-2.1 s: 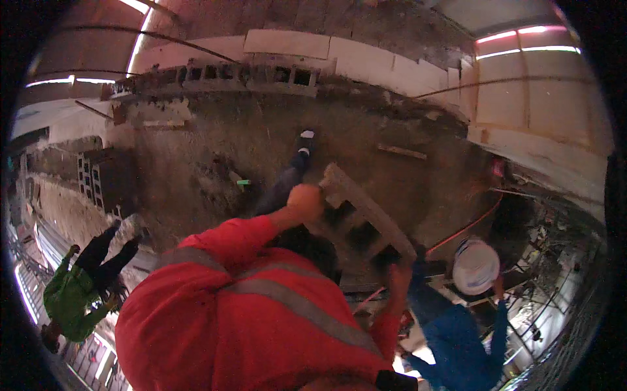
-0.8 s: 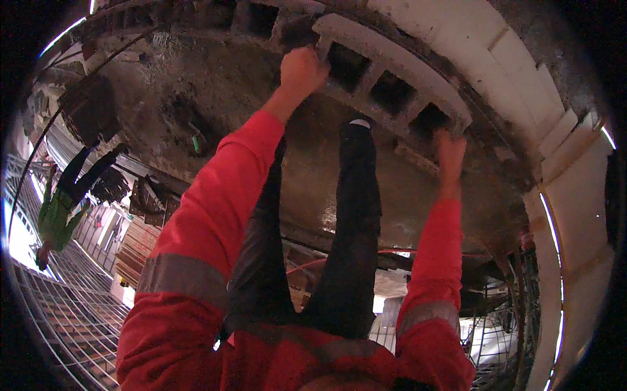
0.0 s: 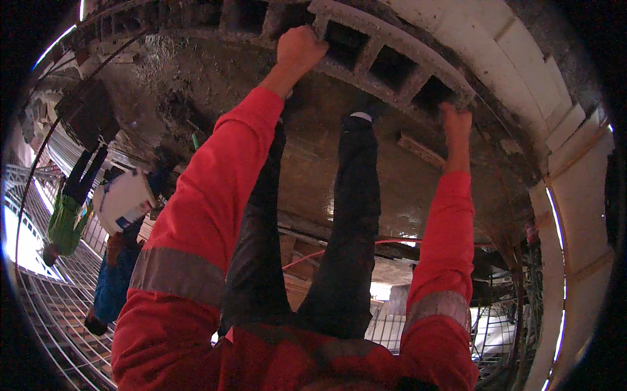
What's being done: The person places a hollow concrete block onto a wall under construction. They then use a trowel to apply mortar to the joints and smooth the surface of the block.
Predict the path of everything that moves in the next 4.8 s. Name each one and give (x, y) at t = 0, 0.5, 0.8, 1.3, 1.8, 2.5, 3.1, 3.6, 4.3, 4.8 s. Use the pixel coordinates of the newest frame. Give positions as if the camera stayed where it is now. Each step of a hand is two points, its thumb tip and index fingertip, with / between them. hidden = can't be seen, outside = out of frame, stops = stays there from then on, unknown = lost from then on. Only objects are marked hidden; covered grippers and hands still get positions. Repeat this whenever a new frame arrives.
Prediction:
left hand: (324, 45)/(311, 43) (325, 45)/(312, 41) (326, 47)/(314, 42) (324, 41)/(307, 41) (318, 47)/(304, 42) (324, 38)/(311, 30) (327, 38)/(311, 42) (333, 40)/(317, 35) stops
right hand: (443, 105)/(447, 111) (439, 103)/(443, 104) (441, 102)/(448, 97) (436, 104)/(442, 100) (439, 103)/(445, 99) (440, 102)/(444, 103) (443, 103)/(447, 106) (445, 102)/(451, 102) (445, 101)/(449, 100) (445, 98)/(447, 105)

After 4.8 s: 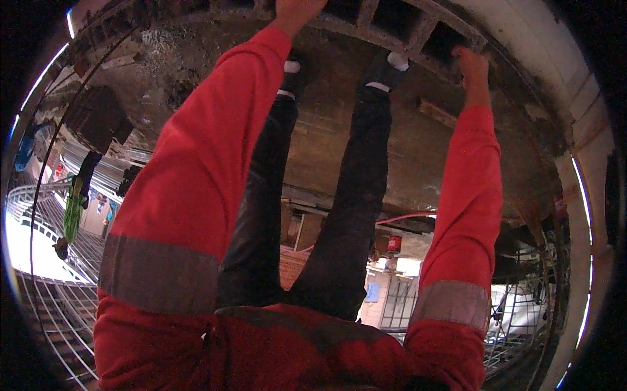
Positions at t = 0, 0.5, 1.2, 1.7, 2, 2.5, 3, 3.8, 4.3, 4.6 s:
hollow concrete block: (396, 19) (396, 17) (400, 17) (396, 16) (397, 17) (399, 16) (388, 10) outside outside outside
right hand: (454, 49)/(458, 57) (454, 50)/(453, 50) (457, 52)/(460, 54) (456, 46)/(464, 53) (454, 45)/(465, 49) (477, 50)/(489, 49) (484, 39)/(477, 51) (306, 18)/(301, 24) (303, 7)/(295, 13) outside/(316, 4)

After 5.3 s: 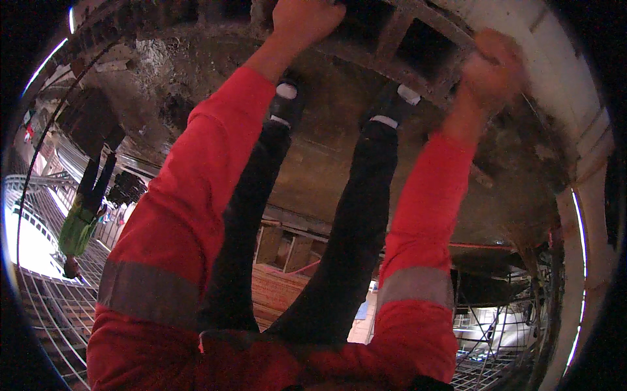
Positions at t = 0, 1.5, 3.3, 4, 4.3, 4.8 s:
hollow concrete block: (372, 23) (432, 56) stops
left hand: (339, 8)/(314, 7) (228, 18)/(210, 16) (221, 18)/(216, 20) (241, 31)/(232, 15) (246, 34)/(229, 16) (240, 24)/(233, 18)
right hand: (491, 38)/(488, 46) (424, 75)/(410, 72) (425, 77)/(411, 75) (419, 78)/(405, 75) (422, 77)/(405, 76) (424, 80)/(410, 76)

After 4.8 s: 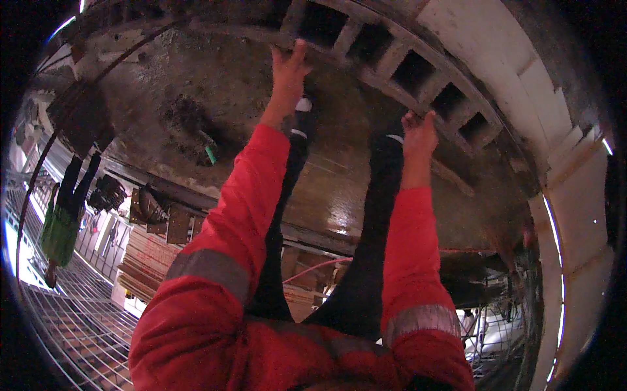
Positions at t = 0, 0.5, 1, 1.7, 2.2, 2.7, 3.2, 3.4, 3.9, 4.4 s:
hollow concrete block: (447, 100) (447, 100) (447, 100) (428, 93) (425, 104) (404, 151) (294, 152) (266, 145) (240, 154) (240, 154)
left hand: (303, 47)/(290, 37) (309, 43)/(293, 35) (314, 43)/(291, 34) (376, 103)/(357, 80) (373, 91)/(363, 73) (341, 139)/(330, 131) (271, 138)/(263, 137) (251, 126)/(245, 124) (228, 80)/(217, 79) (131, 49)/(125, 42)
right hand: (432, 116)/(421, 110) (434, 116)/(422, 112) (387, 87)/(380, 91) (384, 75)/(381, 86) (458, 141)/(468, 139) (461, 173)/(471, 159) (372, 149)/(389, 136) (344, 133)/(358, 122) (361, 91)/(375, 86) (338, 27)/(366, 32)

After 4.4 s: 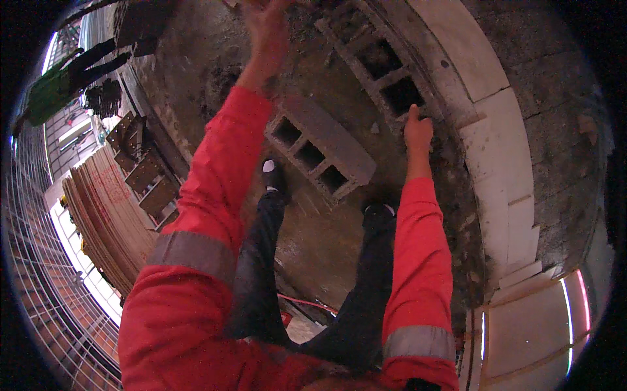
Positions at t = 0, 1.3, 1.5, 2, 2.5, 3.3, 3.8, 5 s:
left hand: outside outside outside (336, 37)/(309, 11) (360, 61)/(341, 51) (358, 62)/(334, 46) (358, 61)/(336, 48) (363, 59)/(333, 42)
right hand: (412, 105)/(424, 121) (421, 105)/(418, 121) (419, 106)/(418, 119) (418, 103)/(417, 120) (441, 116)/(449, 120) (419, 121)/(427, 128) (415, 107)/(420, 119) (421, 107)/(424, 124)

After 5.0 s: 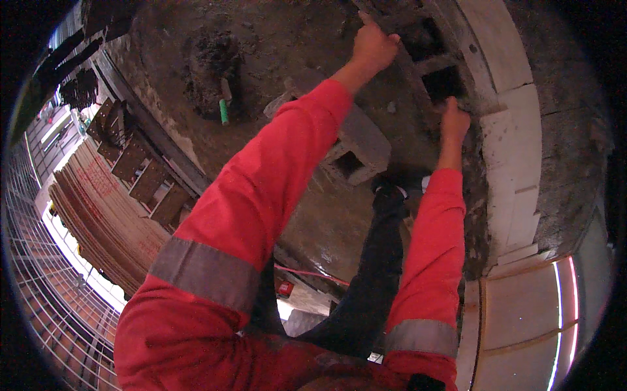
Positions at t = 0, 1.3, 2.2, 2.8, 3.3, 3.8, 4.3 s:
left hand: (396, 39)/(358, 14) (269, 160)/(271, 160) (257, 227)/(255, 226) (257, 237)/(253, 235) (261, 209)/(255, 200) (378, 35)/(363, 26) (378, 44)/(370, 24)
right hand: (450, 96)/(449, 113) (467, 101)/(464, 100) (483, 105)/(482, 100) (477, 111)/(478, 114) (465, 100)/(462, 112) (452, 100)/(454, 114) (453, 100)/(449, 115)

